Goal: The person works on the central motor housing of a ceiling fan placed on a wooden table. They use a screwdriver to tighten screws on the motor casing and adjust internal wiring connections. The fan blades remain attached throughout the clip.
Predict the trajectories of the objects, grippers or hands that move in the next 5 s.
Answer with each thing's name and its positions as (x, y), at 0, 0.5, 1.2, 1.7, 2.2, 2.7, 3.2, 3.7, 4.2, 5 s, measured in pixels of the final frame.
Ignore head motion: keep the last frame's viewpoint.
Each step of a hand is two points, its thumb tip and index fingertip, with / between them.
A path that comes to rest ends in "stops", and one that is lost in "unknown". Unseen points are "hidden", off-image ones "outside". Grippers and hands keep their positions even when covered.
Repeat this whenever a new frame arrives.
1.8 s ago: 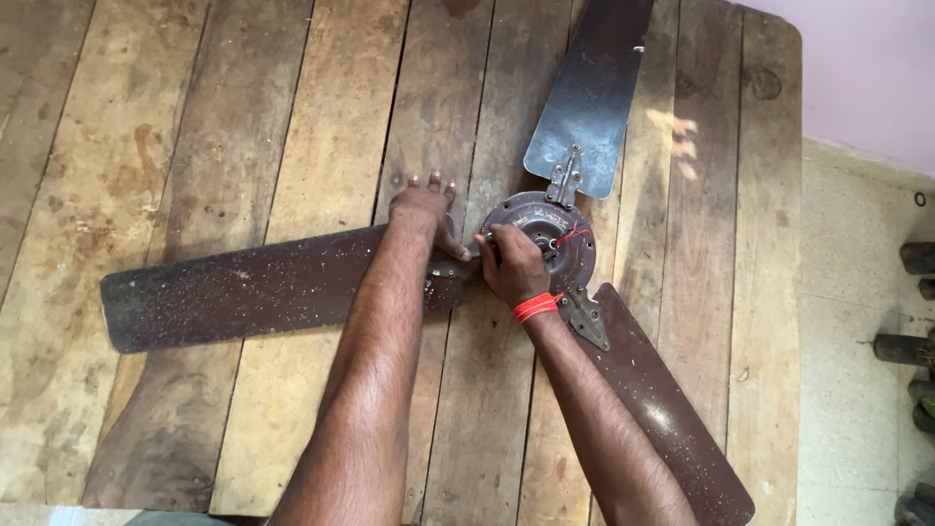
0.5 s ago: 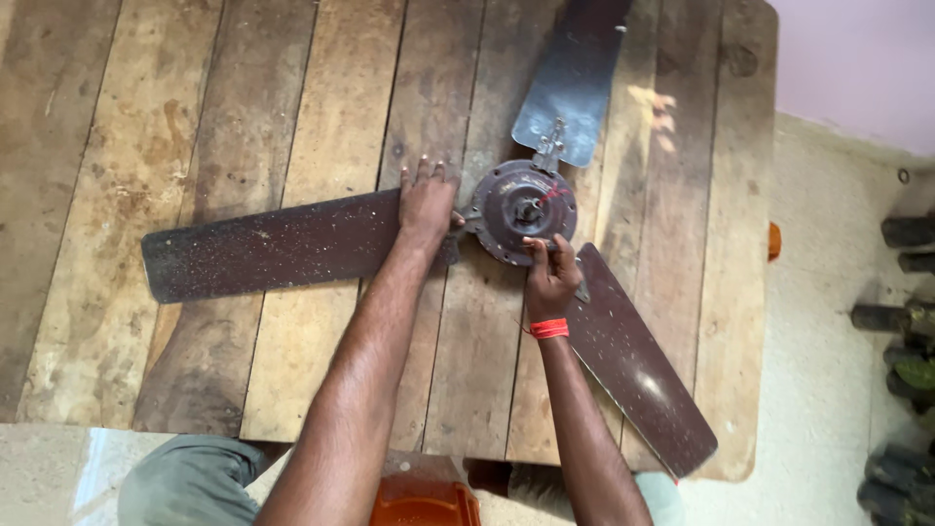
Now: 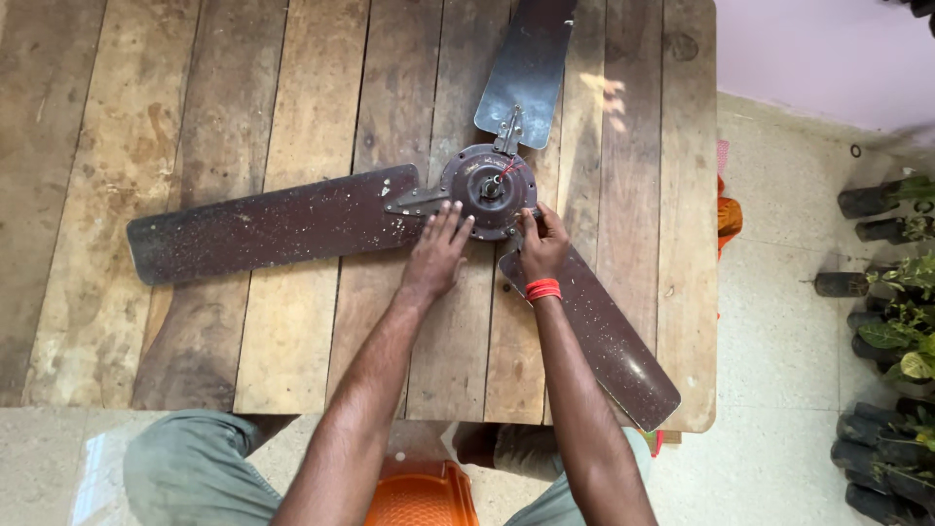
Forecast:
small screwdriver: (532, 213) (501, 189) (487, 184) hidden hidden hidden hidden hidden hidden hidden
left hand: (464, 259)/(467, 217) (483, 203)/(476, 185) (473, 192)/(477, 187) (469, 193)/(472, 192) (465, 199)/(475, 195) (469, 194)/(476, 190) (474, 197)/(475, 196) (475, 216)/(473, 215) (492, 256)/(482, 220) (488, 257)/(479, 219)
right hand: (526, 213)/(531, 201) (498, 190)/(509, 179) (485, 188)/(489, 182) (483, 194)/(487, 195) (486, 201)/(499, 204) (482, 201)/(489, 208) (471, 192)/(477, 197) (474, 206)/(476, 210) (464, 213)/(481, 218) (486, 214)/(489, 225)

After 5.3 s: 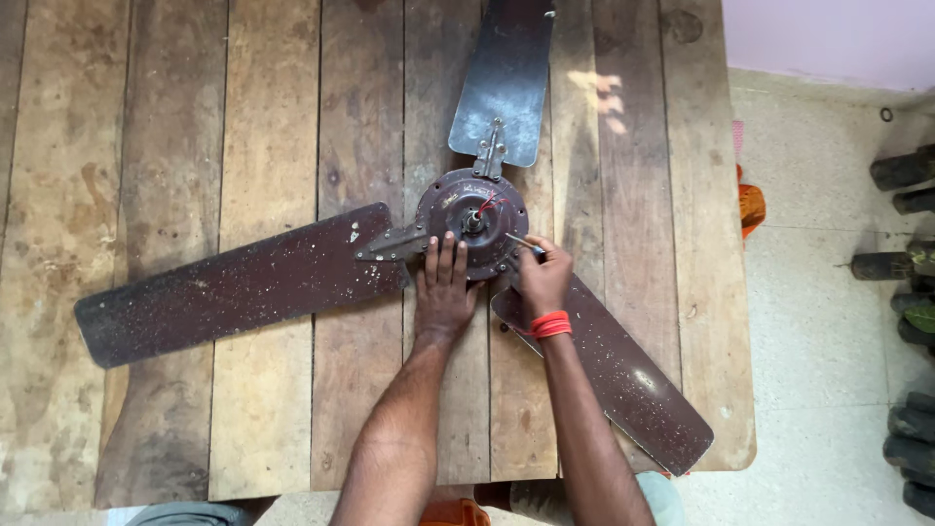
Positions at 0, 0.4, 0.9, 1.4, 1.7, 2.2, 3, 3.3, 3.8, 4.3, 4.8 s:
small screwdriver: (529, 244) (515, 234) (509, 217) (505, 214) (504, 212) (511, 214) (504, 213) (497, 208) (495, 208) (500, 206) (493, 217)
right hand: (518, 244)/(518, 237) (515, 235)/(516, 226) (505, 215)/(506, 200) (501, 215)/(503, 204) (500, 217)/(498, 207) (509, 214)/(513, 200) (501, 214)/(504, 197) (497, 209)/(494, 194) (491, 210)/(492, 196) (499, 205)/(502, 189) (495, 221)/(493, 209)

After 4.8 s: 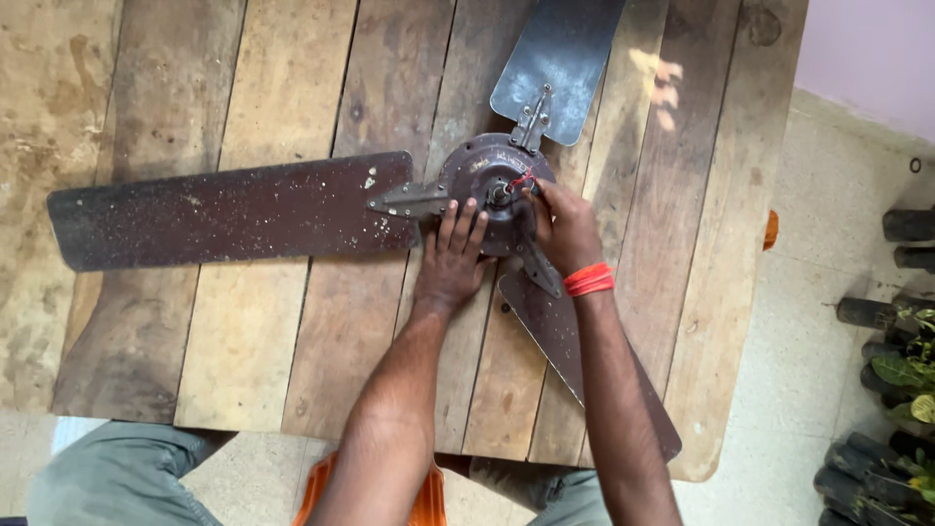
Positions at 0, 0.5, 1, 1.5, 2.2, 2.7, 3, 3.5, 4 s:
small screwdriver: (529, 190) (519, 185) (519, 193) (518, 187) (527, 189) (515, 195) (507, 199) (551, 255) (537, 246)
right hand: (530, 195)/(531, 181) (535, 197)/(540, 202) (514, 198)/(548, 206) (538, 200)/(557, 196) (527, 205)/(532, 213) (522, 210)/(526, 215) (508, 203)/(518, 207) (556, 243)/(552, 241) (539, 247)/(542, 246)

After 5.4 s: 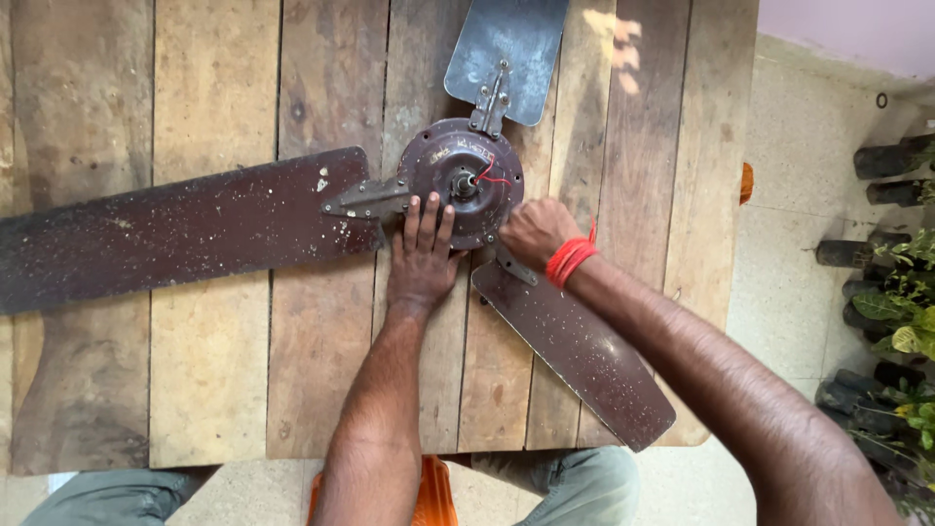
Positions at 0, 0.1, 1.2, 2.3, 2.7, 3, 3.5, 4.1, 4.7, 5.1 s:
small screwdriver: (504, 229) (507, 223) (508, 226) (553, 216) (551, 234) (544, 225) (537, 231) (536, 226) (531, 226) (528, 224)
left hand: (467, 251)/(448, 205) (467, 250)/(449, 204) (469, 253)/(450, 208) (465, 252)/(448, 205) (470, 254)/(455, 205) (472, 255)/(454, 207) (471, 255)/(456, 207) (476, 258)/(457, 208) (483, 264)/(456, 206) (484, 269)/(456, 206)
right hand: (520, 227)/(536, 232) (515, 224)/(526, 229) (521, 231)/(532, 234) (540, 211)/(542, 207) (544, 226)/(540, 221) (538, 219)/(551, 207) (530, 225)/(538, 219) (531, 222)/(535, 213) stops

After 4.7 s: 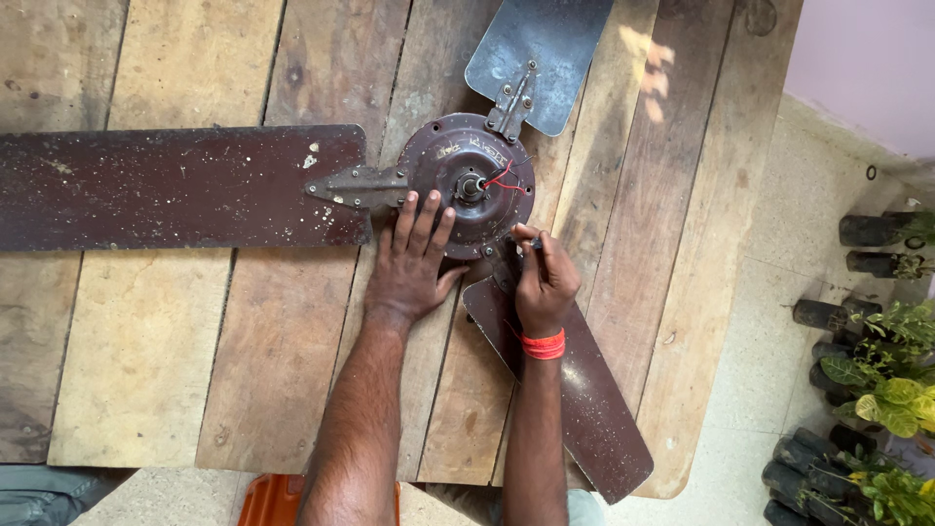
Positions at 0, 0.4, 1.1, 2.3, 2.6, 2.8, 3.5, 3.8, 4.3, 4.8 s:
small screwdriver: (530, 243) (527, 240) (515, 241) (503, 247) (510, 235) (523, 232) (499, 251) (502, 250) (505, 248) (517, 263)
right hand: (528, 242)/(532, 228) (525, 240)/(530, 229) (533, 253)/(537, 245) (520, 253)/(537, 257) (514, 233)/(514, 244) (521, 224)/(522, 236) (501, 265)/(503, 255) (501, 268)/(508, 259) (509, 259)/(502, 252) (499, 257)/(519, 244)

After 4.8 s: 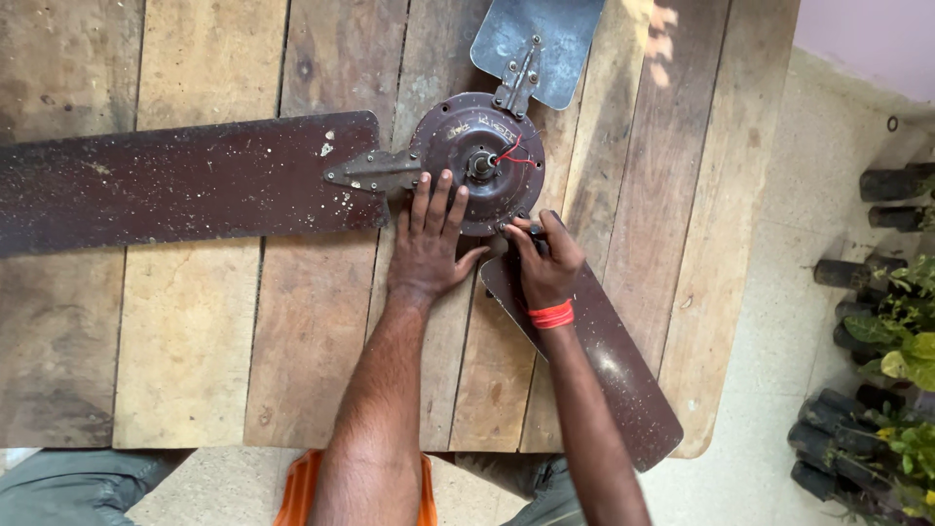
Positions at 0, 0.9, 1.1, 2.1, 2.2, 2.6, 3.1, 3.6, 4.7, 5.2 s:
left hand: (487, 256)/(461, 186) (483, 253)/(461, 185) (483, 255)/(460, 184) (484, 249)/(464, 183) (481, 239)/(464, 180) (470, 227)/(466, 176) (466, 219)/(462, 170) stops

